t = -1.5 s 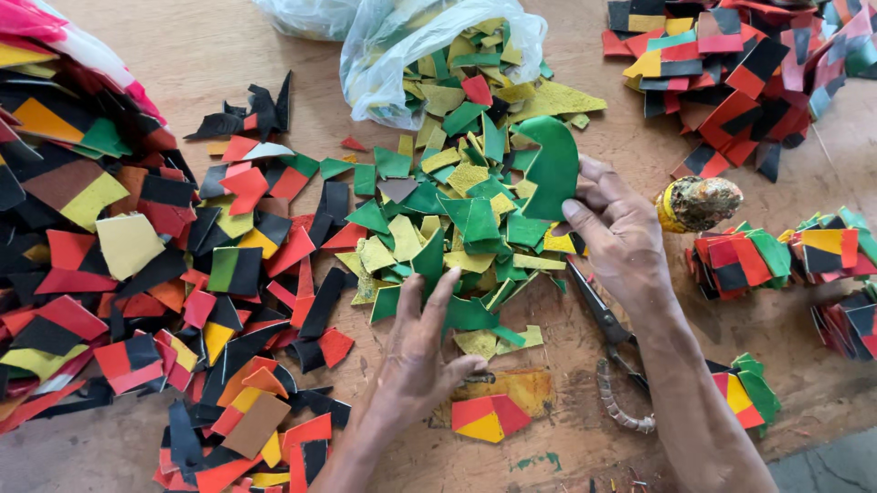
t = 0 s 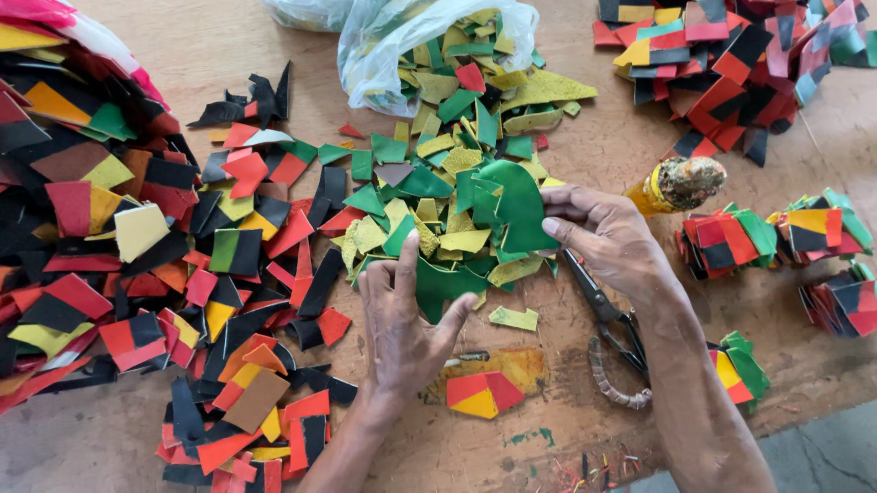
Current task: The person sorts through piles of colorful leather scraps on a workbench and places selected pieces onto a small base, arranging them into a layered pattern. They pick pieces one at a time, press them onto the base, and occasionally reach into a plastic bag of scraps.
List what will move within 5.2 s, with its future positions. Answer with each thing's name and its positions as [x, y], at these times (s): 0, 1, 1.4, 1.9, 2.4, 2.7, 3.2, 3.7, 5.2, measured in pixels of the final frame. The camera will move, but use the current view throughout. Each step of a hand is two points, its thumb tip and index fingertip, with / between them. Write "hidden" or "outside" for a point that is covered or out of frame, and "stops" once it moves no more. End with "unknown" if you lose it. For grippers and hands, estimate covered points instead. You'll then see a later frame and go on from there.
large curved green scrap with jagged edge and yellow back: [515, 205] [484, 303] [420, 252] [420, 247] [334, 208] stops
long notched green leather scrap: [441, 285] [365, 227] stops
left hand: [470, 303]/[409, 232] [452, 314]/[451, 290] [394, 283]/[385, 275] [425, 293]/[410, 269] [504, 299]/[507, 234] [499, 279]/[467, 181] [463, 240]/[459, 209] [419, 221]/[408, 202] [439, 183]/[428, 179]
right hand: [547, 228]/[531, 200] [527, 289]/[520, 261] [532, 320]/[532, 292] [551, 238]/[577, 205] [541, 213]/[551, 193] [552, 203]/[557, 177] [560, 187]/[559, 188] stops

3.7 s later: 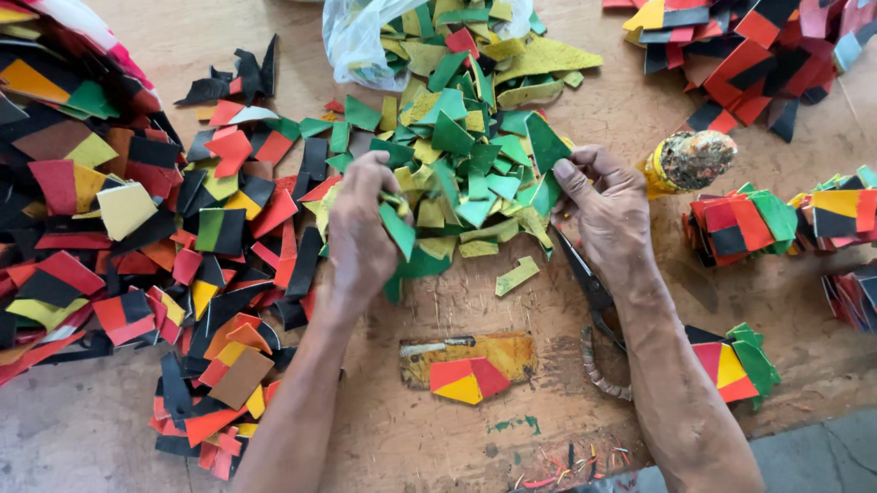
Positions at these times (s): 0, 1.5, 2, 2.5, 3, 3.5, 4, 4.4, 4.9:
narrow green leather strip: hidden [535, 184] [429, 293] [429, 293] [427, 290] [420, 280] [423, 274] [420, 255] [424, 252]
small green rectangular leather scrap: hidden hidden [450, 230] [380, 220] stops
left hand: [404, 201]/[390, 181] [421, 160]/[409, 156] [430, 236]/[429, 225] [402, 267]/[398, 256] [422, 299]/[411, 288] [418, 288]/[415, 271] [414, 283]/[416, 264] [408, 273]/[420, 254] [398, 289]/[418, 271]
right hand: [560, 166]/[559, 161] [558, 168]/[556, 167] [480, 241]/[477, 216] [501, 195]/[509, 152] [534, 179]/[513, 171] [517, 239]/[510, 219] [471, 181]/[443, 146] [551, 177]/[520, 175] [484, 134]/[482, 118]

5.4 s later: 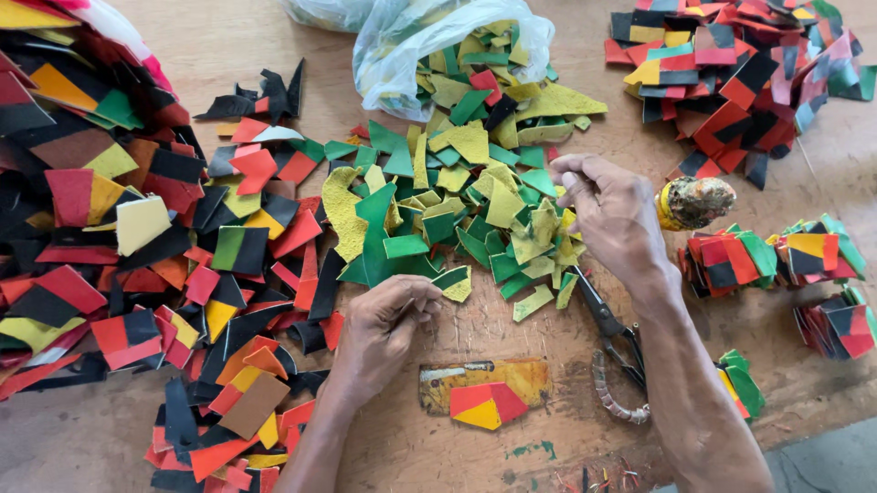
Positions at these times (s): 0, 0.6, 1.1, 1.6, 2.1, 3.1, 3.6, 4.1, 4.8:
large pointed green leather scrap: hidden hidden hidden hidden hidden hidden [519, 235] [513, 246] [503, 252]
translucent plastic bag of scraps: [432, 38] [432, 38] [432, 38] [432, 38] [432, 38] [432, 38] [432, 38] [432, 38] [442, 18]
left hand: [414, 314]/[435, 297] [419, 315]/[440, 297] [424, 313]/[439, 294] [433, 308]/[443, 294] [423, 312]/[437, 290] [427, 304]/[439, 276] [428, 307]/[440, 279] [424, 314]/[447, 291] [425, 318]/[447, 291]
right hand: [564, 176]/[552, 167] [556, 263]/[547, 243] [463, 144]/[461, 127] [531, 221]/[520, 217] [534, 233]/[541, 215] [551, 148]/[527, 121] [533, 222]/[527, 201] [526, 223]/[520, 204] [400, 91]/[394, 56]

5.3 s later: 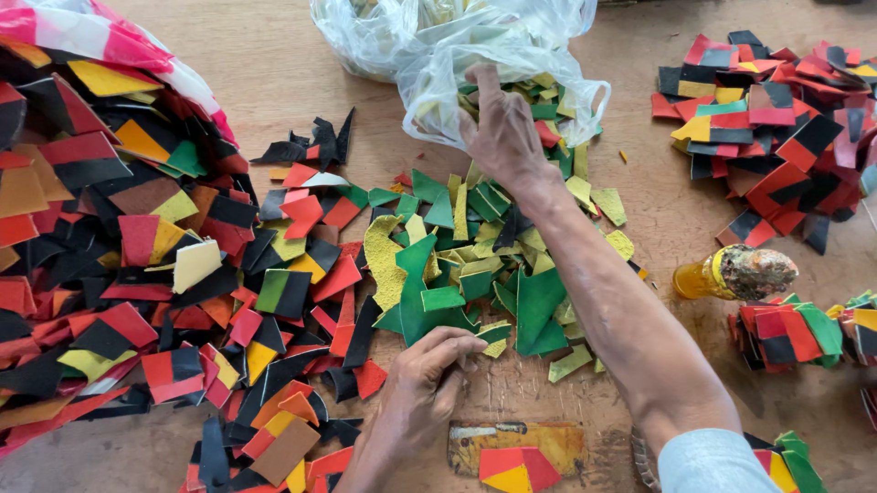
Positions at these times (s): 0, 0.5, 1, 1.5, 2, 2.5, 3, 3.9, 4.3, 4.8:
green triangular leather scrap: hidden hidden hidden [574, 225] [595, 210] [597, 179] [536, 325] [512, 391] [505, 405] [510, 418]
narrow green leather strip: [492, 334] [494, 339] [496, 345] [496, 345] [498, 345] [501, 348] [497, 357] [490, 374] stops
left hand: [453, 376]/[479, 346] [457, 376]/[482, 350] [456, 377]/[481, 353] [458, 374]/[482, 353] [461, 374]/[483, 352] [462, 374]/[484, 353] [489, 378]/[472, 338] [488, 396]/[469, 346] [499, 405]/[507, 382] [478, 434]/[494, 411]
right hand: [457, 107]/[468, 83] [552, 179]/[552, 165] [531, 271]/[537, 201] [579, 241]/[560, 224] [623, 202]/[580, 197] [587, 203]/[580, 168] [561, 315]/[562, 298] [554, 372]/[539, 358] [540, 420]/[537, 378] [550, 421]/[547, 409]

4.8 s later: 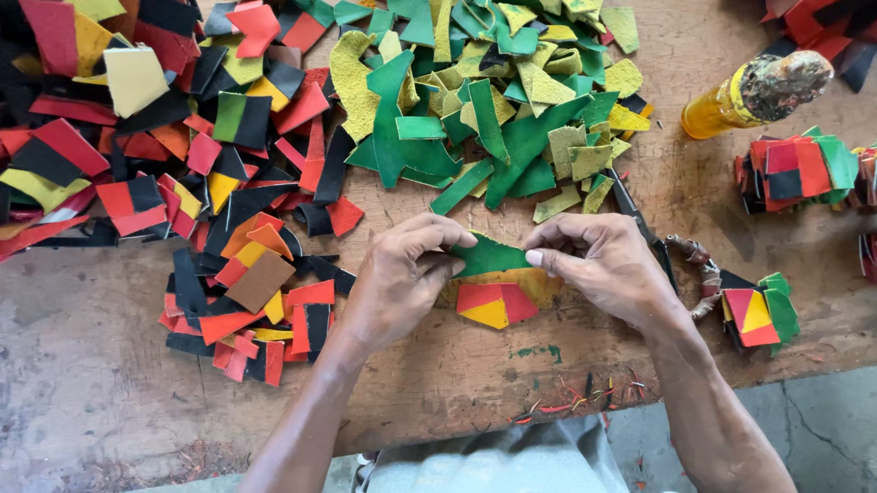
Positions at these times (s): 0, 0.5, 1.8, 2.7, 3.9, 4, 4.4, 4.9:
green triangular leather scrap: [489, 256] [492, 264] [499, 268] [496, 271] [485, 266] [495, 260] [507, 260] [502, 268]
left hand: [456, 270]/[472, 244] [443, 279]/[480, 242] [505, 343]/[489, 280] [518, 372]/[507, 305] [514, 373]/[503, 305] [516, 365]/[489, 308] [444, 248]/[431, 235] [483, 248]/[480, 221]
right hand: [531, 259]/[528, 251] [538, 270]/[535, 260] [539, 275]/[542, 265] [542, 278]/[540, 269] [484, 265]/[494, 246] [491, 257]/[499, 242] [507, 255]/[508, 234] [500, 270]/[489, 245]

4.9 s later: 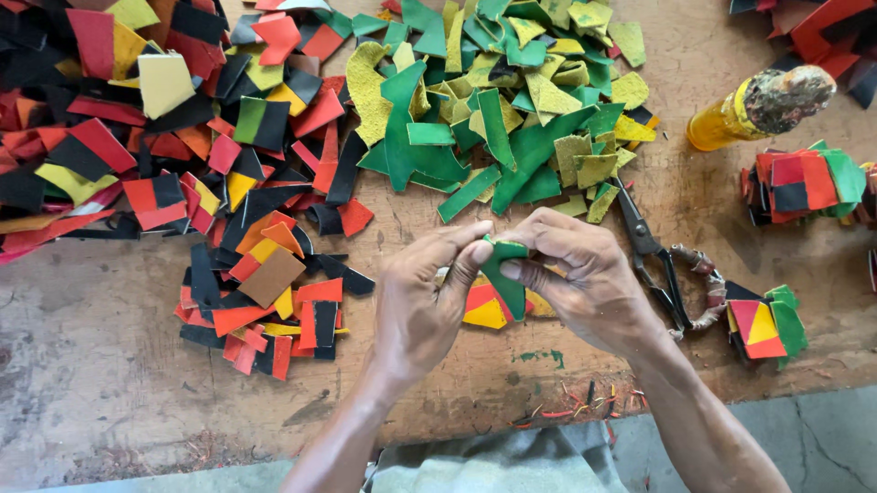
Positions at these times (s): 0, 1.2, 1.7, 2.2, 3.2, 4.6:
red and yellow leather patchwork piece: [486, 305] [486, 305] [486, 305] [486, 305] [486, 305] [512, 313]
green triangular leather scrap: [504, 271] [509, 277] [513, 275] [512, 267] [514, 247] [529, 283]
left hand: [486, 251]/[484, 224] [499, 269]/[509, 249] [499, 269]/[499, 250] [492, 260]/[492, 201] [507, 297]/[488, 211] [493, 309]/[481, 280]
right hand: [503, 273]/[493, 249] [524, 276]/[524, 257] [525, 273]/[521, 255] [522, 259]/[521, 240] [535, 236]/[532, 214] [541, 276]/[530, 256]

